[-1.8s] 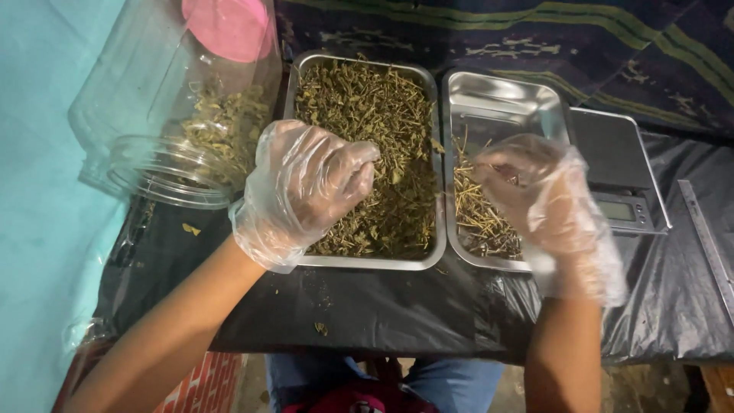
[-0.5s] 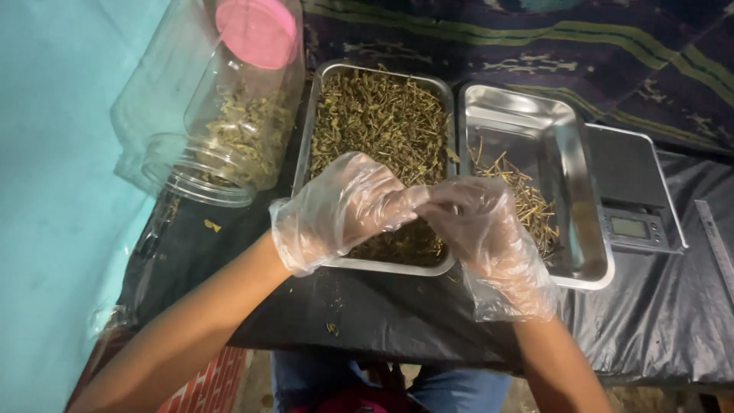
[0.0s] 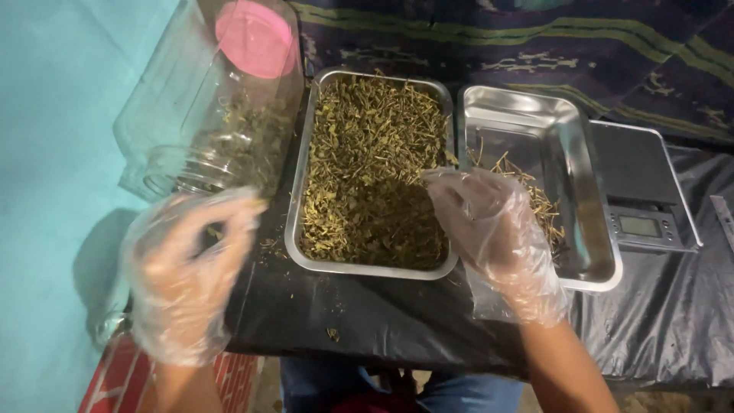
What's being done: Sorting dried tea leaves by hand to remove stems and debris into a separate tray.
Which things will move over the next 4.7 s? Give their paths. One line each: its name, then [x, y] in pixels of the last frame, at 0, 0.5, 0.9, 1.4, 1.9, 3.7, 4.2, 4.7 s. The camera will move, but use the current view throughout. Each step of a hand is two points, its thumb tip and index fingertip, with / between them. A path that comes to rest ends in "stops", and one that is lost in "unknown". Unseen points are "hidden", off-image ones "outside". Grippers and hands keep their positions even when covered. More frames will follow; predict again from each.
thin dried tea sprig: hidden hidden hidden hidden hidden hidden [409, 180] [211, 196]
left hand: [260, 197]/[254, 200] [204, 174]/[211, 186] [337, 141]/[349, 144] [405, 183]/[423, 164] [356, 157]/[356, 163] [353, 174]/[355, 184] [384, 178]/[370, 179] [196, 211]/[203, 218]
right hand: [435, 190]/[427, 178] [435, 202]/[433, 166] [403, 185]/[407, 178] [425, 191]/[422, 182] [427, 187]/[432, 170] [421, 188]/[419, 179] [424, 184]/[424, 173] [432, 186]/[440, 164]

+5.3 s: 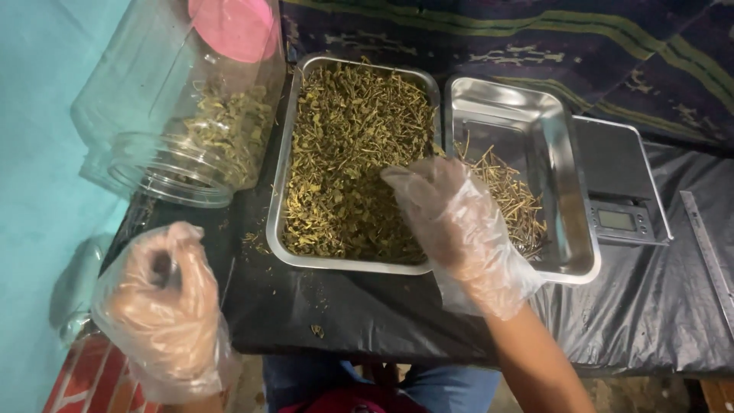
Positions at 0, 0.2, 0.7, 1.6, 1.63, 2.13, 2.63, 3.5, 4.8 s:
left hand: [172, 220]/[192, 244] [247, 212]/[249, 238] [395, 195]/[381, 176] [380, 199]/[357, 183] [383, 201]/[358, 184] [352, 154]/[360, 136] [307, 148]/[325, 140] [358, 199]/[346, 204] [166, 158]/[184, 170]
right hand: [400, 187]/[395, 173] [399, 183]/[394, 171] [405, 184]/[404, 182] [397, 183]/[402, 178] [397, 182]/[402, 176] [391, 199]/[396, 180] [392, 199]/[397, 187] [410, 182]/[412, 178] [409, 194]/[426, 166]

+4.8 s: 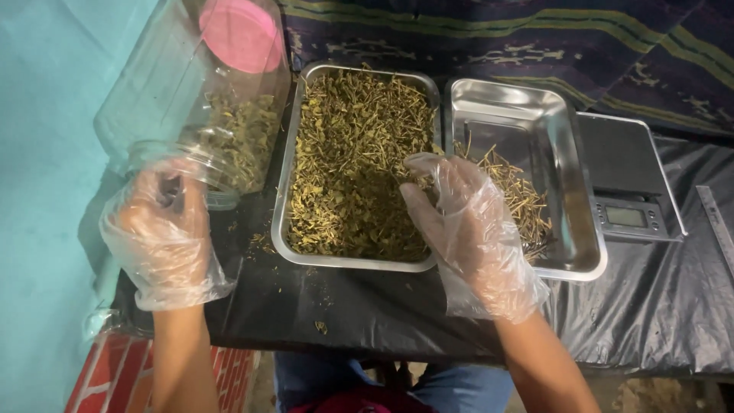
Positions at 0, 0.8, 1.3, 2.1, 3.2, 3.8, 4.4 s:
short dried tea stem: hidden hidden hidden [393, 190] [524, 140] hidden hidden
left hand: [179, 161]/[195, 172] [363, 131]/[362, 109] [364, 153]/[353, 153] [381, 168]/[391, 158] [354, 165]/[342, 196] [387, 188]/[379, 197] [387, 205]/[360, 215]
right hand: [405, 190]/[417, 161] [406, 191]/[409, 170] [390, 199]/[394, 183] [404, 198]/[397, 187] [530, 137]/[526, 152] [404, 202]/[408, 202] [401, 203]/[406, 209]

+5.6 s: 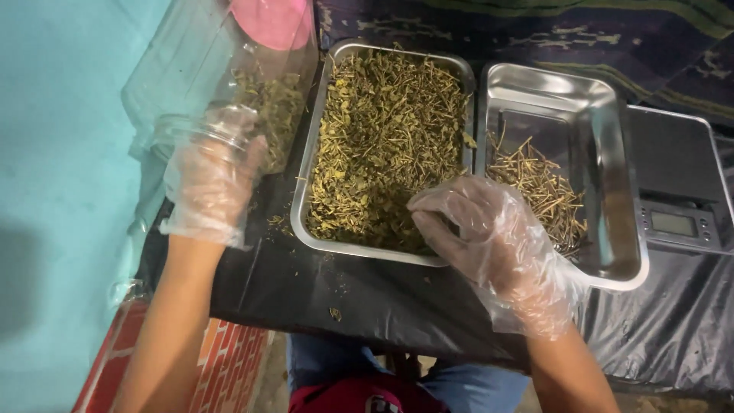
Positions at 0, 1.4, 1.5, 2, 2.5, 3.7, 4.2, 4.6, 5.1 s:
curved dried tea stem: hidden hidden [219, 200] [410, 204] hidden hidden hidden hidden hidden
left hand: [246, 129]/[243, 115] [214, 188]/[215, 195] [204, 220]/[206, 220] [392, 208]/[397, 199] [395, 133]/[395, 139] [379, 158]/[373, 162] [379, 152]/[374, 166] [377, 155]/[374, 165] [375, 148]/[370, 164]
right hand: [414, 216]/[415, 205] [417, 216]/[418, 201] [417, 213]/[418, 199] [424, 223]/[417, 209] [522, 166]/[515, 184] [456, 180]/[454, 181] [431, 196]/[430, 190] [430, 186]/[438, 195] [512, 167]/[556, 121]

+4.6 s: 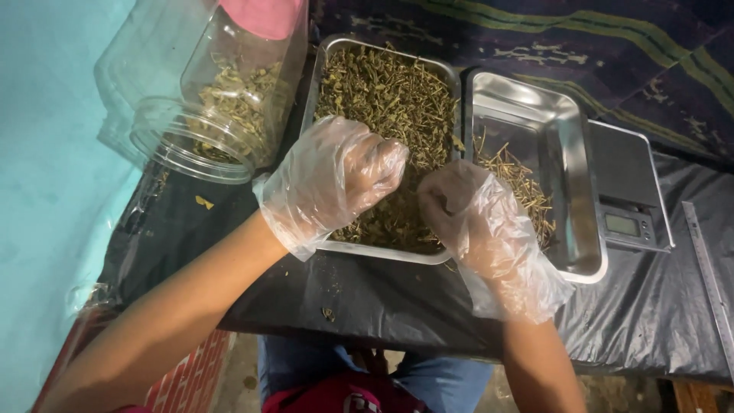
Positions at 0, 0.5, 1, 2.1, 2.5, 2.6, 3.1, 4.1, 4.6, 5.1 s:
left hand: [382, 153]/[381, 164] [380, 146]/[376, 162] [384, 151]/[378, 161] [370, 141]/[368, 148] [373, 145]/[368, 155] [373, 143]/[370, 149] [396, 163]/[420, 161] [214, 166]/[211, 198] [344, 103]/[378, 113] [374, 157]/[381, 157]
right hand: [430, 186]/[437, 195] [506, 171]/[550, 130] [426, 160]/[412, 147] [446, 162]/[440, 161] [394, 200]/[394, 204] [401, 189]/[401, 196] [430, 185]/[429, 169] [455, 174]/[451, 180] stops

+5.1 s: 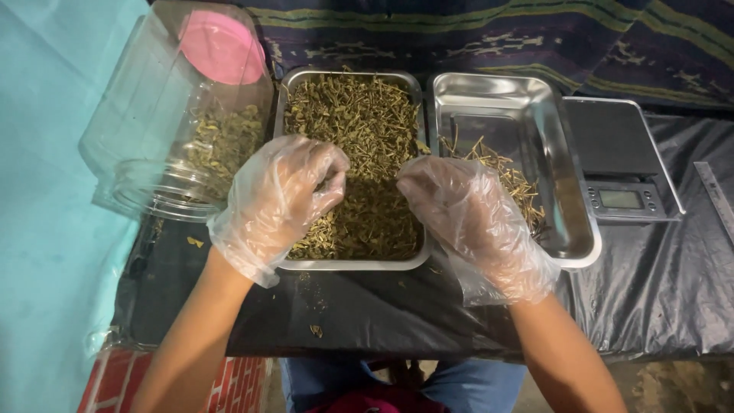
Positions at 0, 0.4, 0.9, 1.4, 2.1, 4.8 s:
left hand: [335, 175]/[336, 175] [327, 174]/[333, 170] [226, 221]/[223, 220] [194, 203]/[186, 210] [296, 135]/[304, 144] [311, 153]/[293, 168]
right hand: [403, 181]/[402, 182] [401, 182]/[399, 186] [402, 179]/[404, 177] [401, 185]/[400, 190] [403, 187]/[408, 187] [414, 206]/[414, 208]

